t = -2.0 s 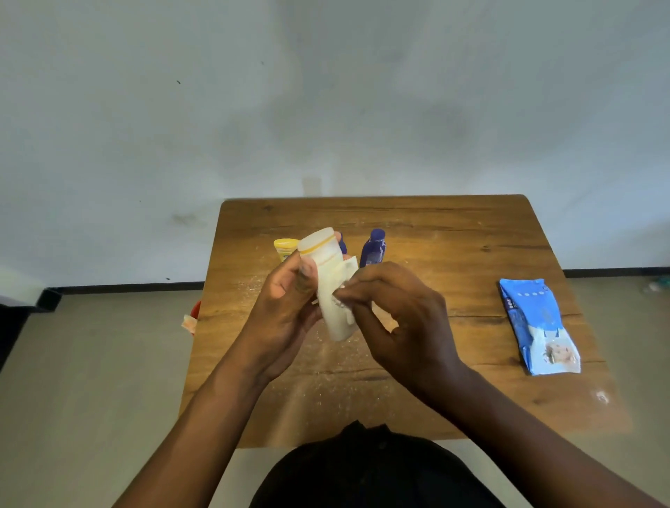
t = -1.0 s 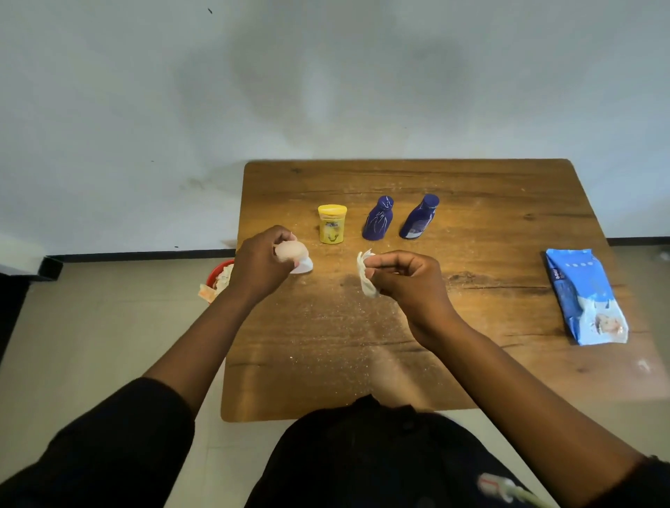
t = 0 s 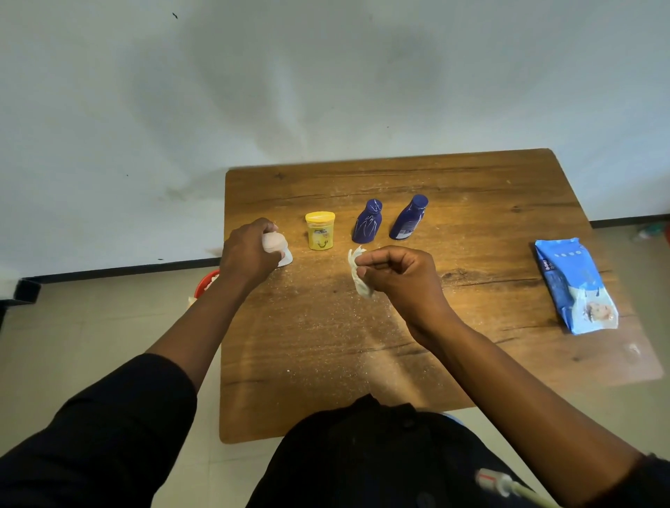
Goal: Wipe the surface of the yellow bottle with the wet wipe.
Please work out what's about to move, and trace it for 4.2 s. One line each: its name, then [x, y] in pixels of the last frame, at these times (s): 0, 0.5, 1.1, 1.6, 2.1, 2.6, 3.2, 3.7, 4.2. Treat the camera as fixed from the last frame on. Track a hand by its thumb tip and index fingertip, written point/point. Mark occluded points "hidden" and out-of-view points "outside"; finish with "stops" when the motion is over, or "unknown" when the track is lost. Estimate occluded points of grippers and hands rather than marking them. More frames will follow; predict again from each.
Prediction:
white wet wipe: [358, 271] [369, 270] [396, 264] [414, 247] [442, 266] [480, 238] [503, 220] [507, 181] [488, 206]
yellow Vaseline bottle: [320, 230] [320, 230] [328, 231] [395, 270] [425, 265] [475, 269] [497, 288] [493, 275] [472, 262]
left hand: [284, 255]/[274, 230] [323, 231]/[309, 201] [325, 231]/[324, 213] [382, 231]/[392, 241] [428, 203]/[440, 220] [431, 180]/[506, 210] [465, 198]/[521, 224] [466, 189]/[520, 207] [431, 177]/[499, 201]
right hand: [363, 273]/[360, 262] [375, 272]/[371, 262] [400, 266]/[399, 256] [422, 255]/[420, 242] [458, 290]/[442, 277] [489, 266]/[482, 254] [511, 253]/[502, 242] [519, 213]/[513, 196] [498, 241]/[490, 227]

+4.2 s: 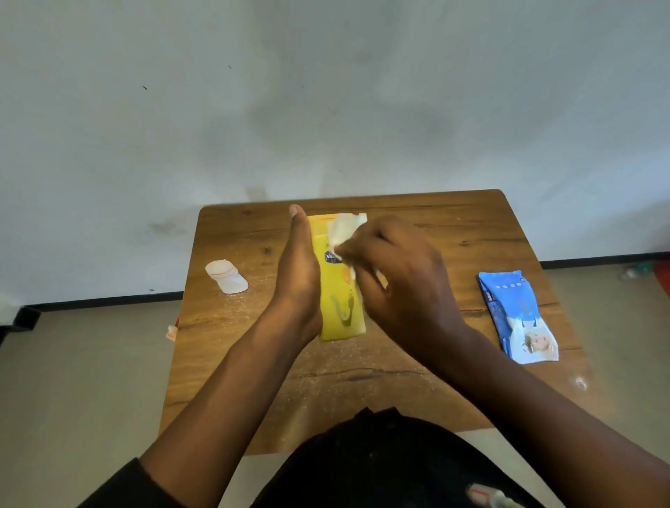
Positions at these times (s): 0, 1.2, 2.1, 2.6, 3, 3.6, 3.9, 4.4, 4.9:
white wet wipe: [344, 230] [354, 275] [346, 224] [353, 214] [362, 206] [372, 203] [381, 199] [366, 206] [360, 215]
yellow Vaseline bottle: [337, 278] [306, 236] [341, 270] [349, 271] [357, 268] [362, 267] [365, 263] [360, 264] [367, 263]
left hand: [298, 207]/[362, 227] [250, 181]/[326, 185] [299, 198]/[372, 218] [310, 195]/[385, 214] [327, 192]/[397, 213] [324, 187]/[397, 214] [325, 185]/[387, 206] [316, 185]/[391, 206] [330, 187]/[392, 222]
right hand: [355, 260]/[349, 248] [364, 294]/[352, 289] [355, 243]/[349, 226] [362, 234]/[356, 218] [369, 228]/[361, 210] [379, 223]/[377, 213] [383, 213]/[391, 204] [377, 226]/[380, 217] [382, 232]/[380, 220]

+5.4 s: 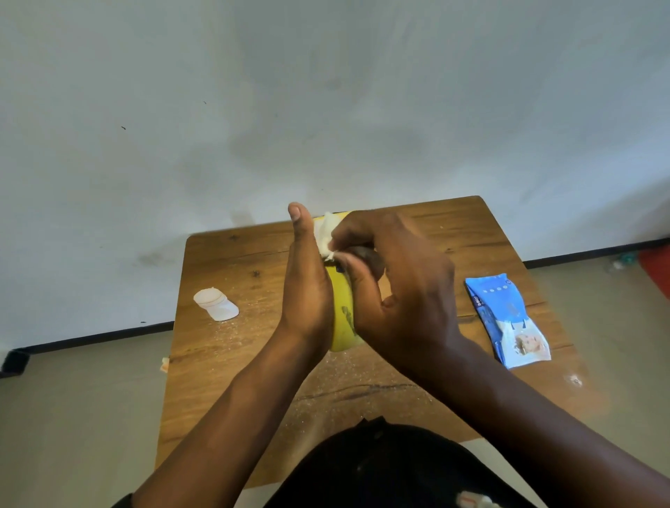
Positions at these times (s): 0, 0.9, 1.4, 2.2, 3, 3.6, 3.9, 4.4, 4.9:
white wet wipe: [327, 234] [359, 233] [344, 238] [349, 236] [342, 250] [332, 282] [373, 268] [371, 227] [326, 259]
yellow Vaseline bottle: [340, 283] [347, 257] [342, 260] [342, 259] [330, 269] [301, 258] [310, 233] [311, 241] [330, 257]
left hand: [296, 206]/[359, 234] [328, 238]/[353, 268] [324, 240]/[353, 254] [325, 232]/[365, 259] [280, 196]/[362, 214] [250, 222]/[313, 211] [260, 179]/[305, 199] [270, 210]/[316, 198] [299, 220]/[357, 222]
right hand: [354, 248]/[349, 235] [359, 240]/[367, 219] [346, 249]/[351, 241] [362, 246]/[360, 241] [353, 265]/[342, 250] [339, 316]/[331, 304] [355, 272]/[363, 248] [387, 239]/[379, 205] [350, 270]/[338, 259]

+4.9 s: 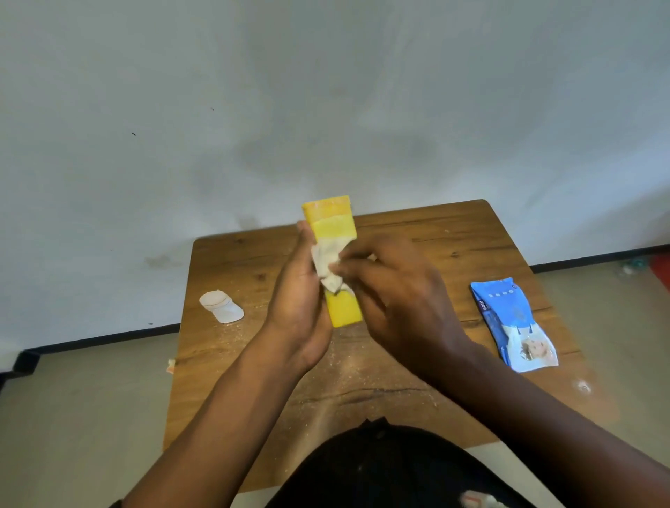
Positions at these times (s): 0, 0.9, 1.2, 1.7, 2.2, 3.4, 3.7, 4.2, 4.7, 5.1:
white wet wipe: [330, 263] [356, 214] [376, 202] [339, 213] [354, 220] [377, 200] [377, 212] [404, 217] [415, 207] [411, 240]
yellow Vaseline bottle: [334, 261] [358, 281] [355, 274] [347, 277] [348, 278] [361, 259] [348, 244] [354, 230] [382, 260] [345, 239]
left hand: [304, 224]/[360, 226] [341, 240]/[374, 239] [330, 233]/[371, 244] [331, 235]/[365, 247] [332, 237]/[369, 248] [345, 225]/[385, 226] [364, 232]/[375, 211] [380, 245]/[351, 194] [399, 282]/[379, 226] [367, 250]/[340, 206]
right hand: [354, 274]/[342, 263] [376, 232]/[368, 215] [392, 218]/[388, 195] [369, 236]/[352, 204] [372, 236]/[365, 213] [381, 222]/[383, 203] [376, 224]/[377, 197] [389, 220]/[395, 212] [388, 190]/[419, 217] [408, 227]/[411, 240]

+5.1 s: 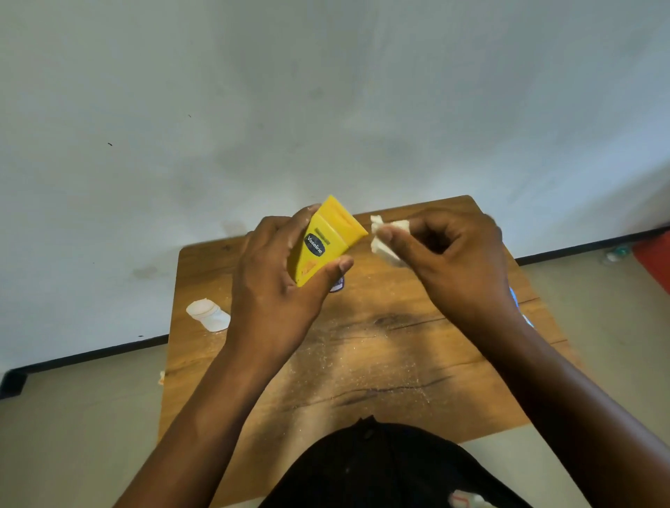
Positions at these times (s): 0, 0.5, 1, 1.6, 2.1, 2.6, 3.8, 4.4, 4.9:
white wet wipe: [388, 240] [361, 221] [360, 223] [322, 259] [304, 284] [312, 196] [289, 303] [345, 216] [308, 250]
yellow Vaseline bottle: [323, 242] [333, 249] [311, 260] [311, 253] [283, 241] [315, 272] [270, 240] [293, 231] [282, 230]
left hand: [346, 251]/[318, 209] [353, 261]/[343, 209] [301, 238]/[319, 220] [283, 222]/[328, 214] [265, 218]/[304, 209] [304, 238]/[332, 226] [290, 234]/[292, 234] [276, 215]/[305, 206] [301, 234]/[318, 214]
right hand: [384, 227]/[389, 239] [390, 232]/[369, 211] [380, 232]/[373, 209] [348, 277]/[334, 264] [333, 300]/[316, 287] [340, 219]/[326, 203] [312, 316]/[293, 307] [358, 227]/[356, 206] [323, 266]/[317, 252]

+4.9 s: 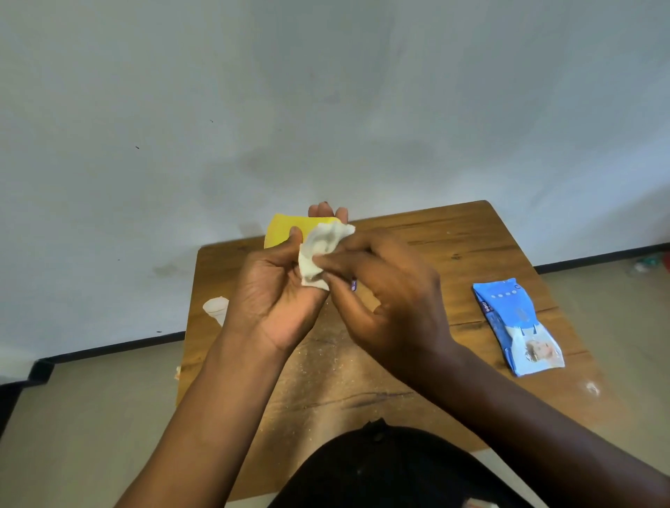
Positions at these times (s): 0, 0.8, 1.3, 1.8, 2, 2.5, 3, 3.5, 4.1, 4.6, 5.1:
white wet wipe: [321, 251] [341, 255] [351, 234] [334, 268] [342, 244] [358, 243] [325, 256] [331, 290] [368, 214] [349, 210] [349, 227]
yellow Vaseline bottle: [296, 231] [299, 241] [300, 239] [300, 244] [295, 251] [303, 248] [326, 250] [318, 244] [350, 269] [345, 258] [325, 281]
left hand: [315, 236]/[331, 216] [313, 232]/[329, 217] [313, 231]/[330, 218] [310, 235]/[328, 223] [307, 240]/[325, 227] [287, 232]/[313, 230] [304, 230]/[350, 230] [292, 227]/[348, 239] [331, 247]/[363, 236] [327, 238]/[355, 217] [326, 239]/[347, 233]
right hand: [336, 267]/[330, 253] [342, 268]/[345, 259] [354, 247]/[356, 236] [339, 279]/[338, 266] [348, 256]/[347, 243] [369, 252]/[364, 241] [336, 252]/[329, 244] [345, 298]/[337, 288] [380, 226]/[373, 217] [367, 226]/[355, 217] [370, 228]/[367, 209]

